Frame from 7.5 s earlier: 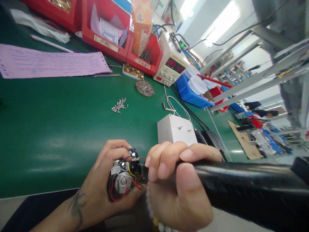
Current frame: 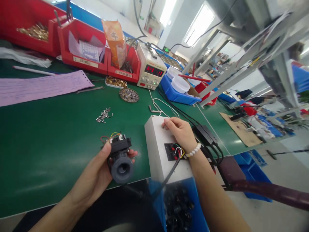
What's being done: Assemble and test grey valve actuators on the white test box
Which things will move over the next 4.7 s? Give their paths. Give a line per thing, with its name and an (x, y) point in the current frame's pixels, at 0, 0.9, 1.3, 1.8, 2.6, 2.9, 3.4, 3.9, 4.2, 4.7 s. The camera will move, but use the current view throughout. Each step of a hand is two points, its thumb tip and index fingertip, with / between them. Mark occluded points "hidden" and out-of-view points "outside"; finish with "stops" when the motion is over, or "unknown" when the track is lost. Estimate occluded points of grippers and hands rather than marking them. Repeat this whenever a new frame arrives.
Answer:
left hand: (111, 139)/(126, 144) (115, 139)/(129, 144) (114, 139)/(128, 143) (118, 140)/(130, 144) (116, 139)/(130, 144) (116, 138)/(130, 144) (115, 139)/(130, 145) (115, 139)/(130, 145) (115, 140)/(128, 144) (113, 139)/(128, 144)
right hand: (164, 117)/(164, 124) (164, 119)/(161, 123) (163, 121)/(162, 124) (161, 123)/(162, 124) stops

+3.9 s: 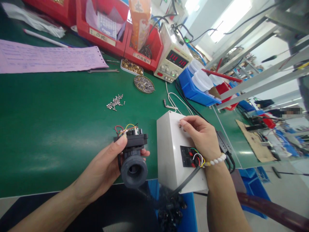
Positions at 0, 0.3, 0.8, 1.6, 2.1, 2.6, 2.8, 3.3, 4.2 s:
grey valve actuator: (132, 156) (132, 155) (133, 152) (133, 152) (133, 152) (137, 160) (137, 160) (137, 162) (136, 168)
left hand: (129, 133)/(143, 141) (129, 134)/(141, 140) (127, 132)/(140, 140) (127, 132)/(140, 139) (126, 132)/(139, 139) (139, 156)/(141, 140) (142, 159)/(143, 141) (137, 161)/(142, 142) (138, 155)/(147, 153)

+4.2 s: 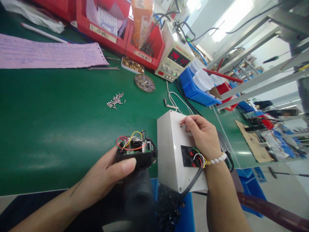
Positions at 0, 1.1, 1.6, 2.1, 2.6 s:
grey valve actuator: (137, 168) (133, 159) (136, 166) (138, 173) (142, 173)
left hand: (139, 155)/(148, 152) (129, 136)/(147, 145) unknown

